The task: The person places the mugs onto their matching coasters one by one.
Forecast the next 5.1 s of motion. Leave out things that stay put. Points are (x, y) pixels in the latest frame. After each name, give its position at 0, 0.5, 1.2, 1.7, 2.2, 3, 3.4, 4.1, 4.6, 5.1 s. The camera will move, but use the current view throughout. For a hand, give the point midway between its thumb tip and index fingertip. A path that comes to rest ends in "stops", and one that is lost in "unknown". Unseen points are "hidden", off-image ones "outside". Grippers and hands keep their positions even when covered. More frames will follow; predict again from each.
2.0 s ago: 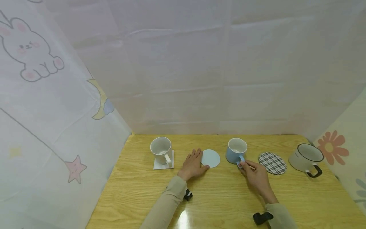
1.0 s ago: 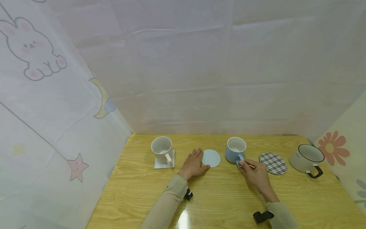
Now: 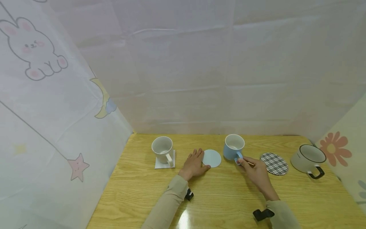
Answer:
small blue mug: (233, 148) (231, 147) (229, 146) (228, 145) (226, 145) (223, 146) (222, 146) (220, 147) stops
right hand: (244, 159) (242, 158) (239, 158) (238, 157) (236, 157) (233, 157) (232, 157) (230, 158) stops

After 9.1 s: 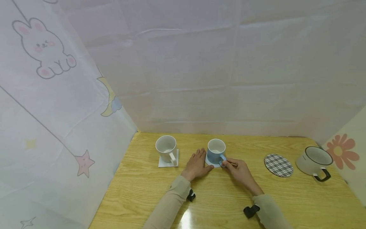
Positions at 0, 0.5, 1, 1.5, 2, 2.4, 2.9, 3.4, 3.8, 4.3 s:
left hand: (213, 159) (212, 160) (210, 156) (210, 150) (214, 147) (219, 145) (227, 143) (232, 143) (239, 145) (245, 147)
right hand: (227, 162) (228, 162) (232, 163) (242, 160) (251, 158) (257, 158) (265, 156) (273, 156) (281, 155) (294, 156)

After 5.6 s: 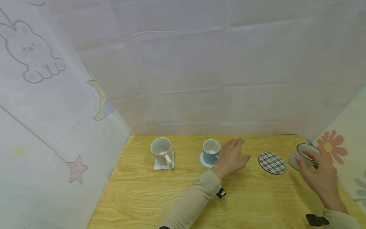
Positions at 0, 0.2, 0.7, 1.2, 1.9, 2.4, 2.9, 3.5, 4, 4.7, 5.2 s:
left hand: (252, 148) (253, 149) (256, 152) (257, 152) (260, 154) (261, 156) (266, 158) (268, 161) stops
right hand: (305, 155) (307, 155) (315, 155) (325, 158) (326, 166) (320, 171) stops

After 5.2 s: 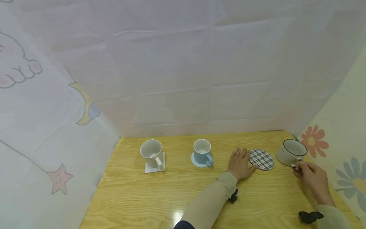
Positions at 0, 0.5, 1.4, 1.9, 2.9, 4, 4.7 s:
cream mug with black rim and handle: (292, 153) (291, 154) (291, 153) (292, 151) (288, 150) (279, 150) (275, 150)
right hand: (303, 166) (302, 165) (302, 164) (303, 162) (301, 162) (293, 163) (287, 163)

